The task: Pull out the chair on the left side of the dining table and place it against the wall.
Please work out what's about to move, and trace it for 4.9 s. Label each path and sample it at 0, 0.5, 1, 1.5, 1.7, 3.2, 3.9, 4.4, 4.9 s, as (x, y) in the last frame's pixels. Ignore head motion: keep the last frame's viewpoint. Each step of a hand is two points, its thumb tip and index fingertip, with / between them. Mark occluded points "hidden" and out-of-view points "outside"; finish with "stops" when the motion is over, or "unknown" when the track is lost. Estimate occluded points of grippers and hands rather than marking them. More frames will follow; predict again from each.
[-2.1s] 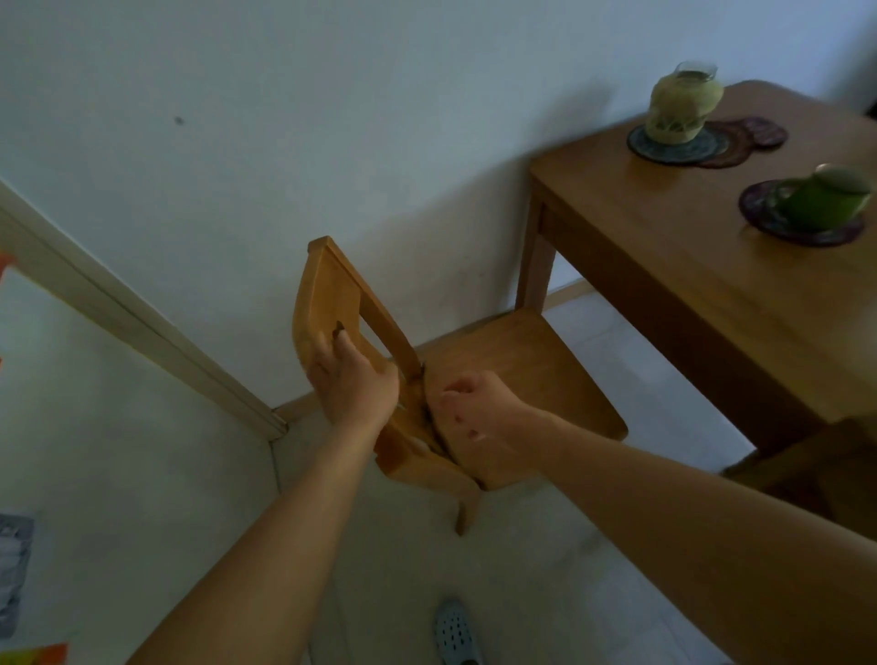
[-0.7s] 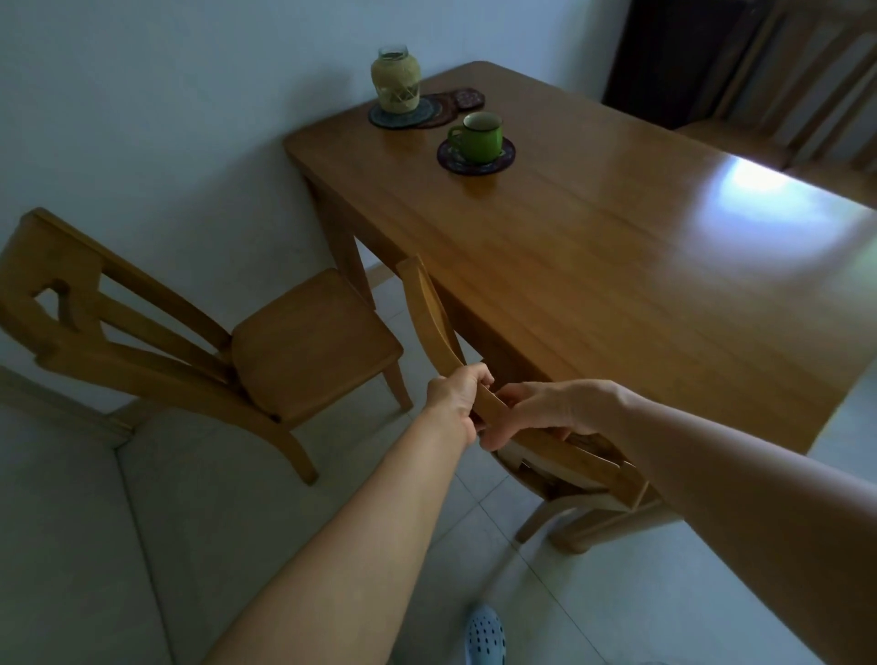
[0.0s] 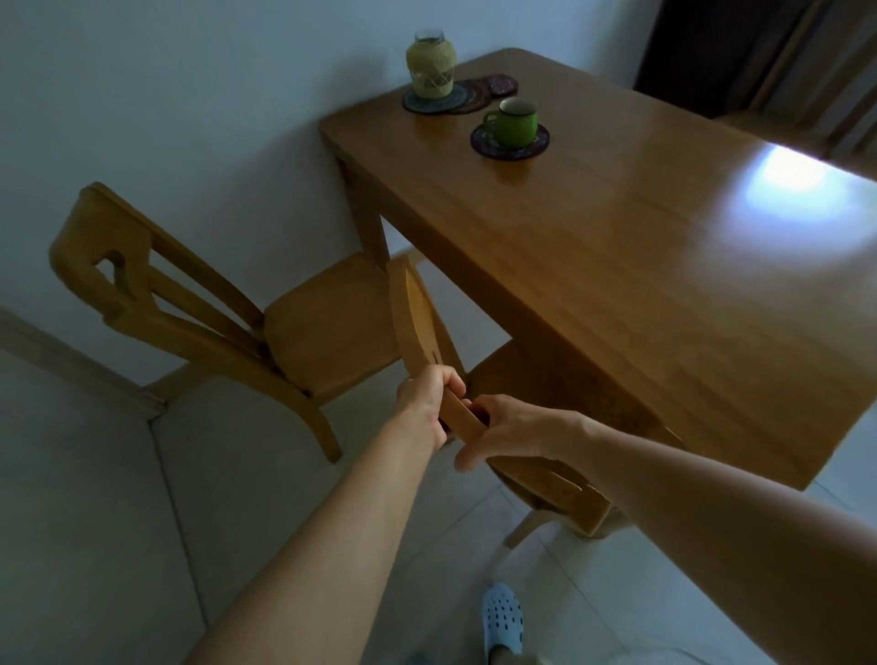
wooden dining chair: (500, 384) (489, 415) (483, 425) (377, 494) (297, 563) outside outside outside (302, 621)
left hand: (465, 391)/(458, 390) (449, 393)/(434, 400) (427, 402)/(420, 411) (312, 470)/(310, 479) (228, 536)/(221, 544) outside outside outside outside
right hand: (453, 464)/(456, 435) (481, 452)/(492, 489) (453, 440)/(468, 494) (332, 532)/(368, 572) (243, 592)/(284, 644) outside unknown

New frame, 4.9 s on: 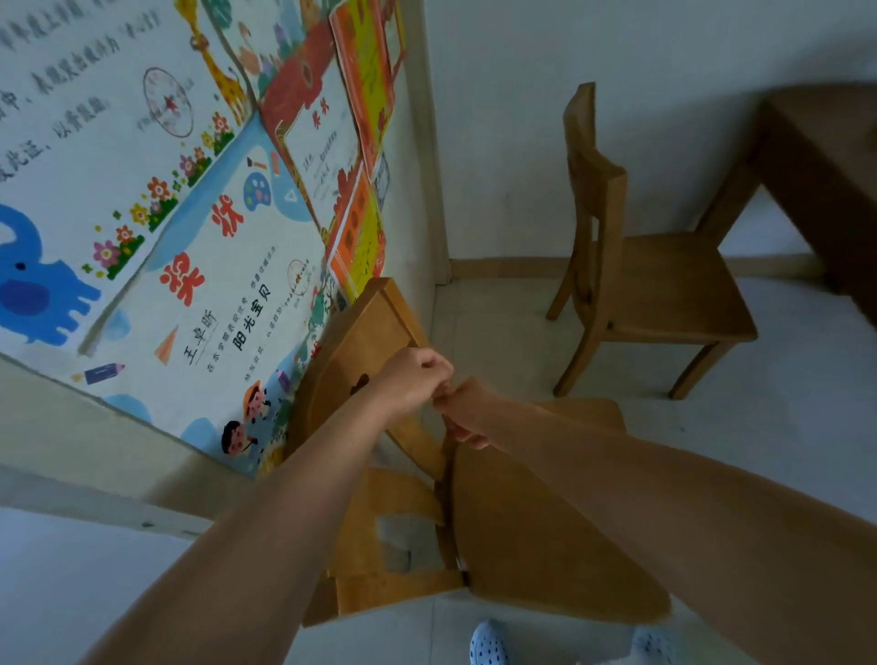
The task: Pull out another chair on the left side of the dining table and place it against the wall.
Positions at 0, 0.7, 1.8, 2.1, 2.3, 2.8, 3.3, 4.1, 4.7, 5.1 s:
wooden dining chair: (630, 281) (630, 281) (632, 236) (628, 241) (607, 245) (542, 266) (499, 282) (488, 280) (474, 281) (482, 275)
left hand: (450, 363)/(459, 373) (609, 261)/(620, 267) (606, 175)/(599, 174) (589, 179)/(584, 175) (566, 182)/(561, 178) (485, 212)/(479, 211) (433, 234)/(421, 225) (423, 264)/(413, 263) (401, 273)/(393, 266) (421, 282)/(409, 267)
right hand: (438, 393)/(446, 413) (615, 292)/(615, 304) (593, 217)/(598, 212) (577, 219)/(583, 214) (554, 223)/(559, 220) (475, 253)/(482, 251) (417, 275)/(429, 268) (416, 301)/(415, 283) (399, 307)/(398, 277) (417, 303)/(410, 291)

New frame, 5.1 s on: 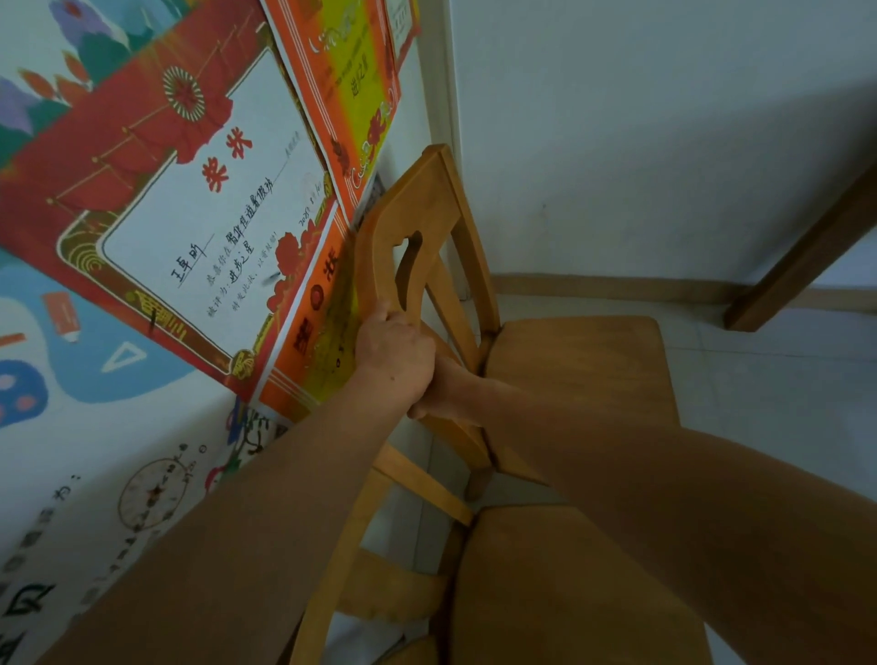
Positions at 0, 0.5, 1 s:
wooden dining chair: (510, 363) (516, 360) (550, 447)
left hand: (417, 385)/(402, 359) (434, 370)/(420, 367) (498, 394)/(491, 421)
right hand: (412, 407)/(406, 380) (426, 404)/(437, 357) (494, 396)/(501, 379)

